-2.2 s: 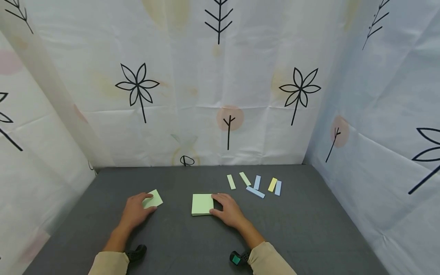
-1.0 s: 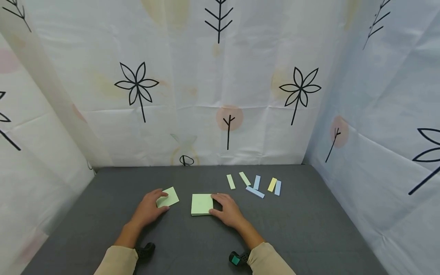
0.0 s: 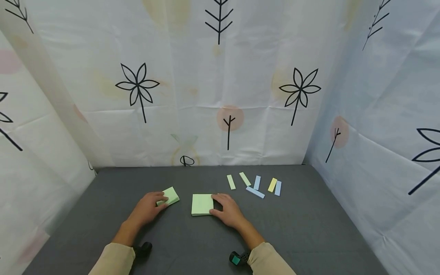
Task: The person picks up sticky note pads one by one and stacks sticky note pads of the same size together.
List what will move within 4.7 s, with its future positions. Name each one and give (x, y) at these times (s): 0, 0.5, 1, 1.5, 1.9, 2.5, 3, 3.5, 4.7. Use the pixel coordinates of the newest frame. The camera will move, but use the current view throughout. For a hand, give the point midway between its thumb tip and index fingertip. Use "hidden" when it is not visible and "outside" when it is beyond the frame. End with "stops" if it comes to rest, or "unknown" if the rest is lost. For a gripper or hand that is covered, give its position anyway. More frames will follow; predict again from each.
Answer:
left hand: (165, 204) (163, 202) (161, 205) (160, 200) (167, 203) (164, 208) (164, 208) (163, 205) (157, 199)

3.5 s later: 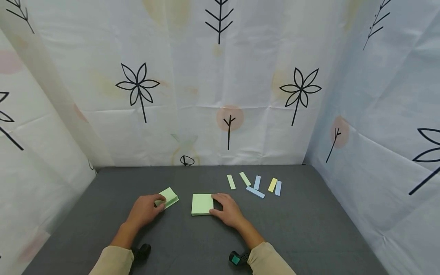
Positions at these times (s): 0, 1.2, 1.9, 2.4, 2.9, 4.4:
light green square sticky note pad: (168, 198) (165, 199) (166, 198) (170, 196) (188, 200) (198, 203)
left hand: (163, 204) (157, 199) (157, 195) (159, 190) (176, 192) (188, 195)

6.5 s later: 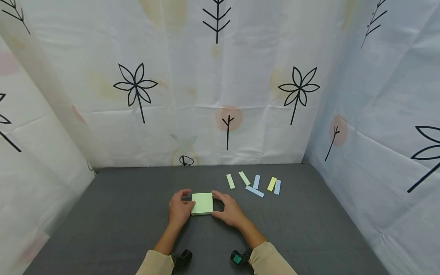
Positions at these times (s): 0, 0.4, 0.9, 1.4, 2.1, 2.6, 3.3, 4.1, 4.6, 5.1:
left hand: (190, 198) (191, 197) (191, 196) (192, 201) (194, 211) (194, 212) (193, 211) (193, 210) (194, 207) (193, 206)

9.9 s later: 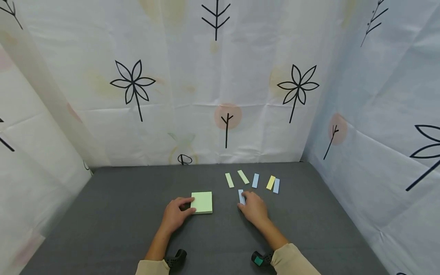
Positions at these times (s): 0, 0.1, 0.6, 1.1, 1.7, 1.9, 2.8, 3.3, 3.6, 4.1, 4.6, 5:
narrow blue sticky note pad: (241, 197) (241, 197) (241, 198) (241, 198) (240, 199) (236, 200) (231, 201) stops
left hand: (193, 205) (193, 205) (193, 205) (193, 205) (193, 205) (193, 205) (193, 205) (193, 205) (193, 205) (193, 205) (192, 204) (207, 202)
right hand: (239, 201) (239, 201) (242, 203) (242, 207) (241, 207) (237, 208) (231, 206) stops

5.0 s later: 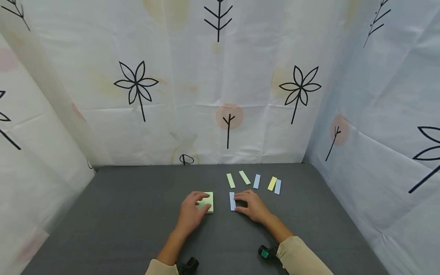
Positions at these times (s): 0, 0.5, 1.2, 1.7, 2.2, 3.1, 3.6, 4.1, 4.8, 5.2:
narrow light green sticky note pad: (230, 180) (230, 180) (230, 180) (230, 180) (230, 180) (230, 180) (230, 180) (230, 180) (234, 184) (241, 191)
left hand: (208, 202) (229, 204) (230, 203) (231, 206) stops
right hand: (233, 204) (233, 204) (234, 204) (234, 206) (234, 206) (235, 207) (236, 207) (236, 188) (237, 191) (243, 199)

